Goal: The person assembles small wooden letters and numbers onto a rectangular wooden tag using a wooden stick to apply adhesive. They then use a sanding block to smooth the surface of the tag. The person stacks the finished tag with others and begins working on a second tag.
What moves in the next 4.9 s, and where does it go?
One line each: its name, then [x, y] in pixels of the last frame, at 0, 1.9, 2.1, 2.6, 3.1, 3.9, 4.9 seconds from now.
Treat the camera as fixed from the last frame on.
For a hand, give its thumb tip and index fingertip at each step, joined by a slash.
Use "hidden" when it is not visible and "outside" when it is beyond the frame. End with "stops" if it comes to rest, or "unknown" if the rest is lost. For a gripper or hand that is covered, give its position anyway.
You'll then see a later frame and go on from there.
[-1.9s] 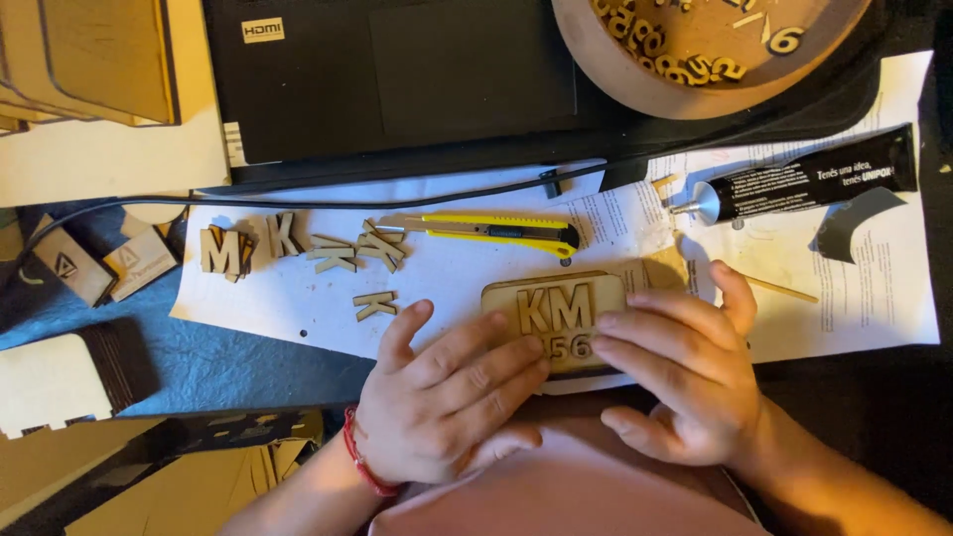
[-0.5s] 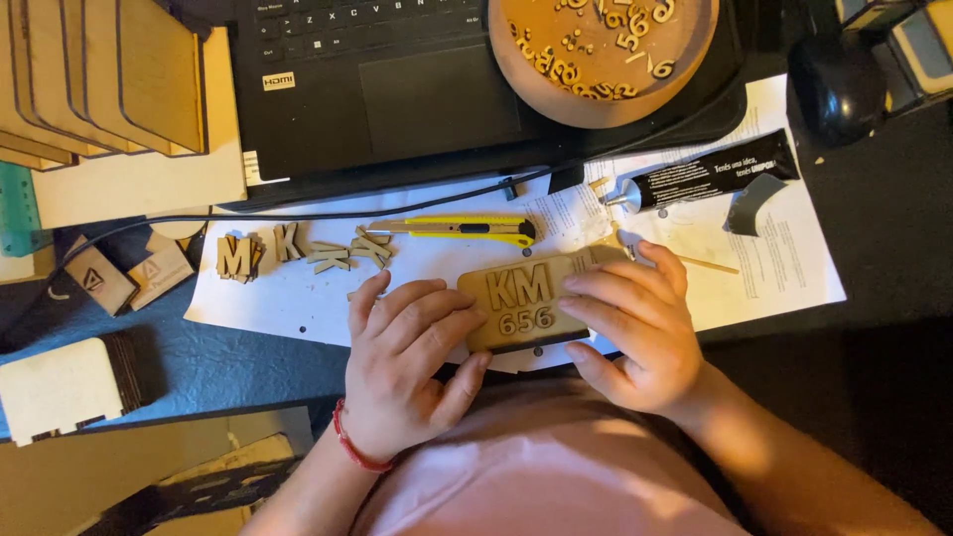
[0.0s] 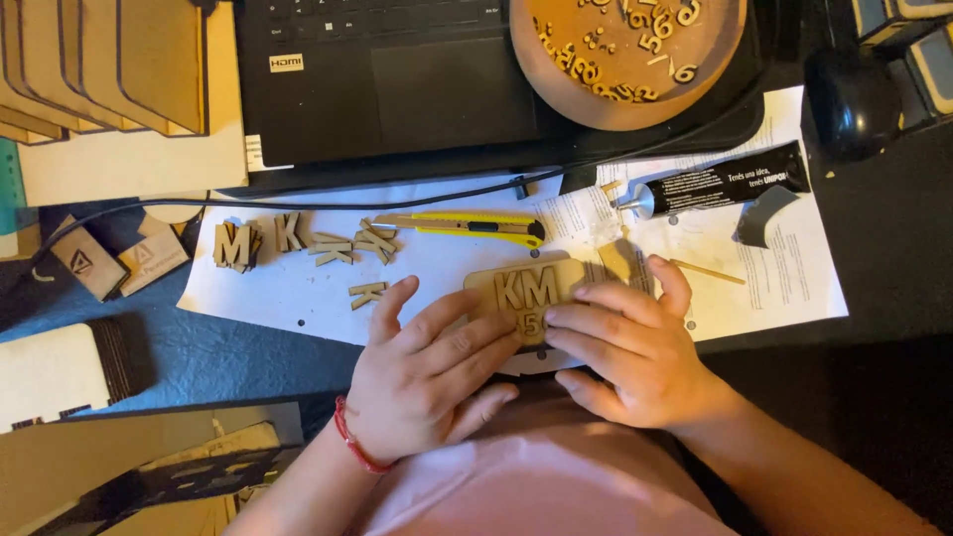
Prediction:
wooden tag with raised KM 656 lettering: [527, 304] [517, 311] [544, 317] [543, 362] [518, 386] outside outside
round wooden sanding block with black rim: hidden hidden hidden hidden hidden [452, 289] [429, 284]
left hand: [516, 390]/[518, 339] [406, 285]/[426, 277] [456, 332]/[429, 252] [512, 415]/[514, 269] [525, 382]/[518, 300] [451, 312]/[437, 262] [445, 317]/[424, 258]
right hand: [559, 370]/[550, 338] [656, 311]/[627, 260] [648, 313]/[617, 255] [572, 355]/[556, 263] [560, 380]/[534, 285] outside outside

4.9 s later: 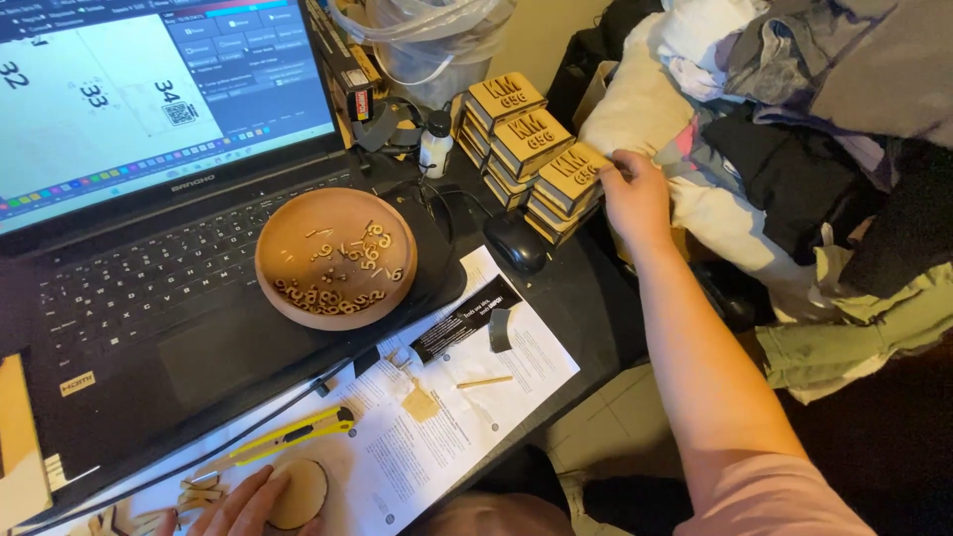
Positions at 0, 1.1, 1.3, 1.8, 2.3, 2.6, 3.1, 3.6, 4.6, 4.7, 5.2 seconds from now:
wooden tag with raised KM 656 lettering: [573, 177] [511, 242] stops
round wooden sanding block with black rim: [295, 493] [290, 495] [293, 500] [385, 494] [444, 425] [439, 440] [427, 458] [433, 445] outside outside hidden
blank wooden tag: outside outside outside outside outside outside outside [130, 524] outside outside outside
left hand: [320, 516]/[283, 471] [320, 522]/[284, 462] [317, 521]/[280, 470] outside/[333, 517] outside outside outside outside outside outside outside
right hand: [609, 165]/[612, 152] [584, 287]/[596, 253] [552, 330]/[557, 302] [399, 492]/[375, 446] [456, 434]/[441, 388] [448, 450]/[435, 397] [444, 472]/[428, 417] [452, 467]/[437, 399] outside/[326, 534] outside outside

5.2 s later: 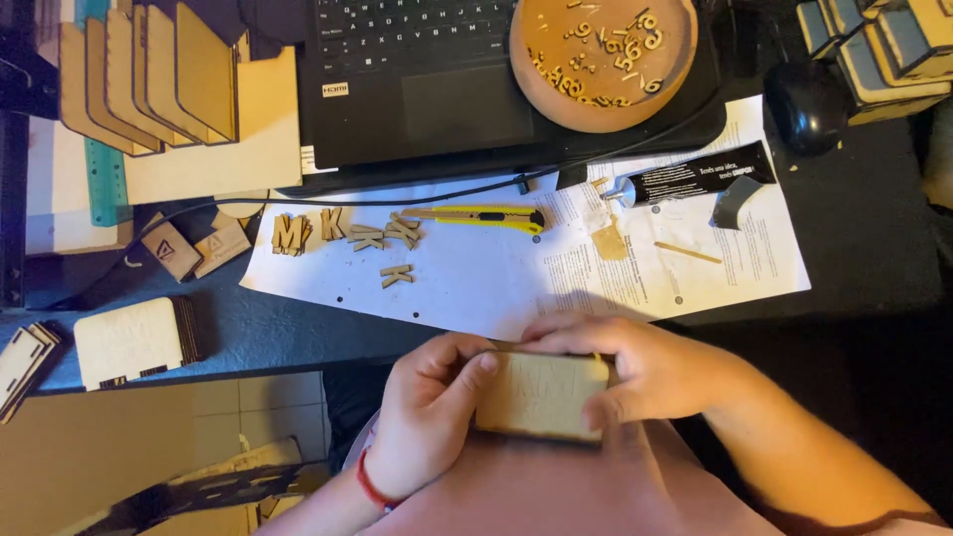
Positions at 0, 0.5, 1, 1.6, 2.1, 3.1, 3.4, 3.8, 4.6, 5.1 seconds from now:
blank wooden tag: [542, 396] [524, 291] [519, 279] [519, 279] [502, 295] stops
thin wooden stick: [686, 252] [686, 252] [686, 252] [685, 257] [619, 213] [611, 206] [630, 207] [701, 196] [614, 271] [558, 301]
wooden letter K: [396, 275] [396, 275] [396, 275] [396, 275] [396, 275] [396, 275] [396, 275] [396, 275] [432, 279] [515, 282]
left hand: [488, 353]/[491, 369] [474, 264]/[471, 246] [496, 331]/[466, 245] [495, 327]/[469, 257] [431, 310]/[428, 280] [429, 308]/[434, 289] [402, 298]/[406, 282] [349, 278]/[347, 254] [424, 285]/[439, 257] [511, 310]/[518, 243]
right hand: [589, 420]/[521, 340] [548, 335]/[549, 240] [587, 287]/[602, 224] [694, 267]/[694, 259] [627, 222]/[625, 218] [632, 213]/[617, 212] [661, 212]/[639, 224] [718, 225]/[698, 221] [626, 294]/[618, 295] [564, 304]/[563, 307]

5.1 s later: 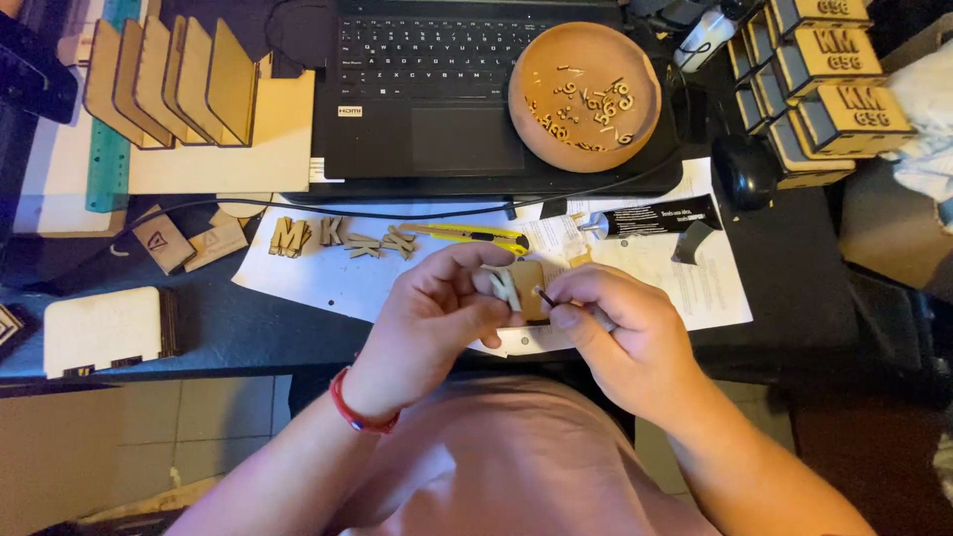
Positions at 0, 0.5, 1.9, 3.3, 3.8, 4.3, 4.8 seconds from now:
thin wooden stick: [548, 299] [576, 278] [593, 299] [590, 284] [591, 297] [586, 289] [584, 305]
wooden letter K: [505, 289] [548, 296] [556, 280] stops
left hand: [503, 310]/[512, 253] [535, 320]/[546, 260] [533, 304]/[555, 248] [546, 308]/[565, 253] stops
right hand: [553, 302]/[551, 306] [575, 294]/[565, 302] [628, 303]/[615, 289] [618, 299]/[612, 282] [615, 307]/[607, 293] [609, 313]/[605, 295] [614, 317]/[603, 297]

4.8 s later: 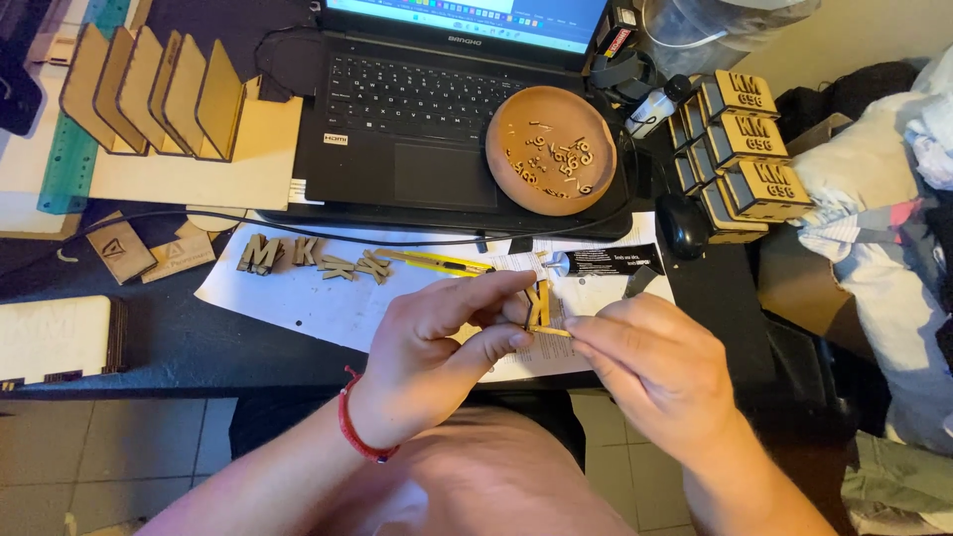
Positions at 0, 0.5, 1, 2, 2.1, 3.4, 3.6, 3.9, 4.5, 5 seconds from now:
thin wooden stick: [554, 331] [560, 306] [556, 308] [554, 310] [553, 316] [544, 324] [547, 325] [549, 297] [535, 330] [551, 300]
wooden letter K: [538, 305] [542, 310] [540, 310] [536, 318] [539, 317] [514, 302] [516, 307] [517, 317] [520, 310] [527, 333]
left hand: [523, 331]/[535, 281] [525, 337]/[538, 268] [518, 334]/[535, 288] [508, 341]/[530, 299] [508, 343]/[530, 302] [506, 336]/[506, 283] [506, 340]/[507, 286] [507, 348]/[516, 291] [508, 348]/[512, 291] [506, 357]/[519, 310]
right hand: [580, 342]/[571, 323] [587, 320]/[583, 305] [579, 320]/[572, 310] [580, 315]/[575, 303] [584, 320]/[574, 308] [573, 326]/[559, 314] [574, 321]/[561, 313] [571, 300]/[563, 283] [558, 336]/[549, 321] [576, 305]/[570, 290]

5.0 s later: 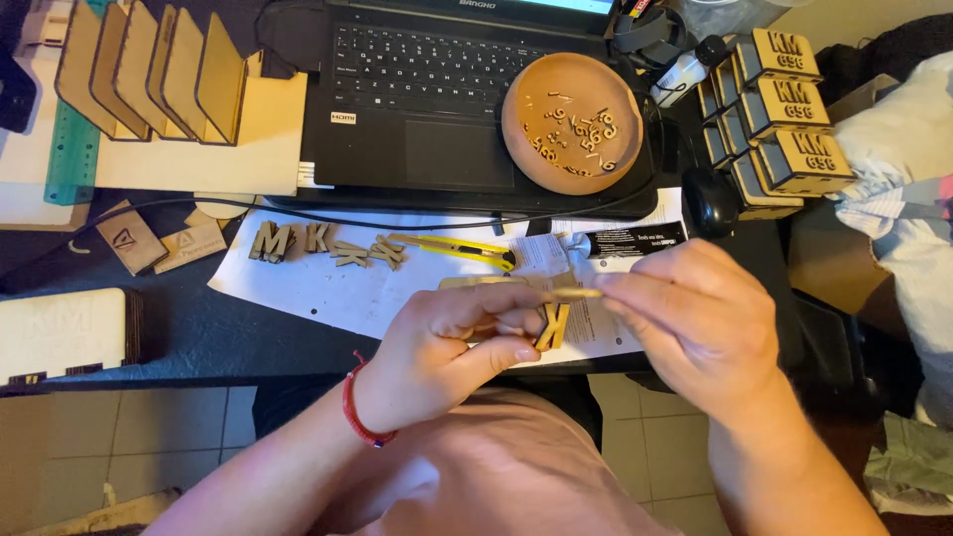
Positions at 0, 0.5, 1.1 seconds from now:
wooden letter K: [552, 326] [445, 309] [483, 293]
left hand: [530, 351]/[544, 302] [446, 333]/[443, 294] [490, 302]/[489, 274]
right hand: [607, 298]/[600, 283] [584, 290]/[583, 287] [567, 308]/[561, 311]

